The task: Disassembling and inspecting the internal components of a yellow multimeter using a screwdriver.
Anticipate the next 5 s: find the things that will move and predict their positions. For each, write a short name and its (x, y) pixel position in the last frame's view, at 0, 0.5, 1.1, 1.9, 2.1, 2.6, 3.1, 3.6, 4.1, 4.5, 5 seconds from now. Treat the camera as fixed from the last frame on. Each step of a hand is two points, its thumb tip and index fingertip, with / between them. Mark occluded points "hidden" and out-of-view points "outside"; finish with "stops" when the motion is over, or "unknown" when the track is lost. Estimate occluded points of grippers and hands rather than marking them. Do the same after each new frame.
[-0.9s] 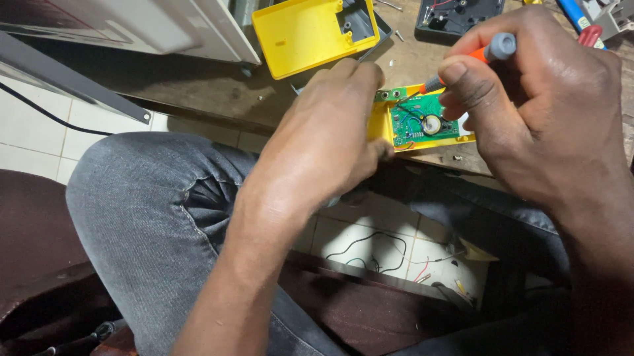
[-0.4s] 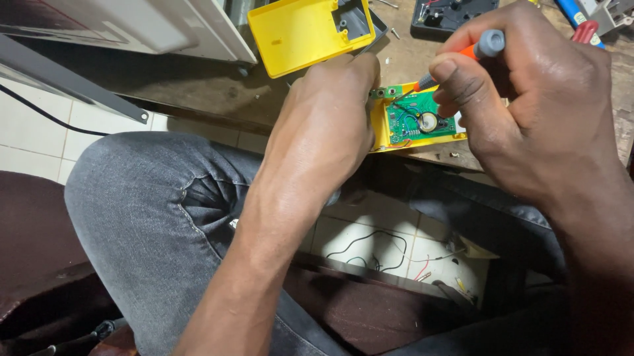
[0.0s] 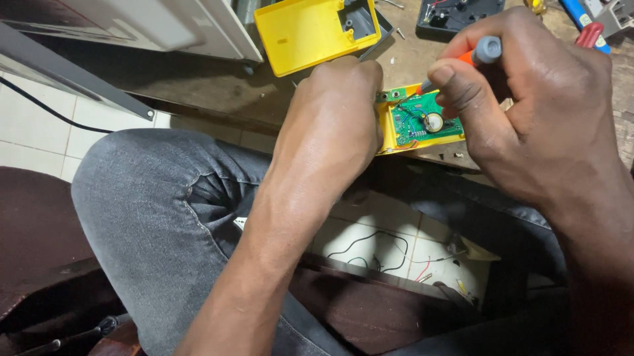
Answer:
orange and grey screwdriver: (463, 61) (457, 64) (447, 58) (433, 71) (440, 56) (437, 65) (433, 74) (425, 71) (441, 79) (429, 76) (432, 49)
left hand: (360, 117)/(363, 112) (367, 107)/(368, 109) (368, 100)/(370, 100) (380, 162)/(375, 103) (381, 159)/(376, 106) (376, 143)/(372, 109) (377, 153)/(375, 108) (371, 138)/(371, 108) (373, 146)/(372, 108) (374, 142)/(376, 103) (375, 144)/(374, 103)
right hand: (437, 59)/(457, 59) (431, 66)/(454, 64) (410, 51)/(449, 52) (418, 86)/(414, 55) (411, 55)/(461, 67) (414, 52)/(467, 80) (411, 82)/(433, 62) (407, 88)/(425, 67) (423, 96)/(439, 76) (412, 87)/(431, 68) (406, 56)/(446, 55)

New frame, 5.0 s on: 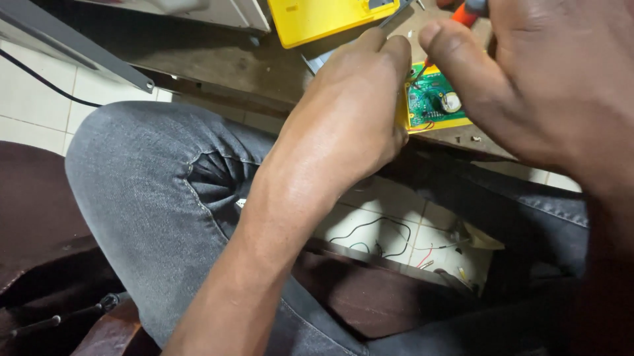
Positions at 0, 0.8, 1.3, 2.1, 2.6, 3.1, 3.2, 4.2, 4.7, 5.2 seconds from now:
orange and grey screwdriver: (462, 17) (418, 1) outside outside outside (502, 13) (519, 22) (511, 17) (507, 19) (474, 27)
yellow multimeter body with green circuit board: (437, 99) (438, 94) (444, 94) (432, 101) (447, 99) stops
left hand: (391, 124)/(393, 78) (379, 109)/(393, 81) (388, 127)/(394, 72) (409, 94)/(419, 19) outside/(454, 3) (479, 47)/(465, 40) (472, 57)/(464, 44) (413, 139)/(398, 72) stops
right hand: (432, 24)/(478, 23) (454, 4)/(489, 47) outside/(452, 7) (421, 14)/outside (472, 80)/(488, 97) (468, 58)/(493, 14) (469, 45)/(493, 24) (483, 14)/(503, 23) (482, 16)/(498, 24) (442, 35)/(462, 29)

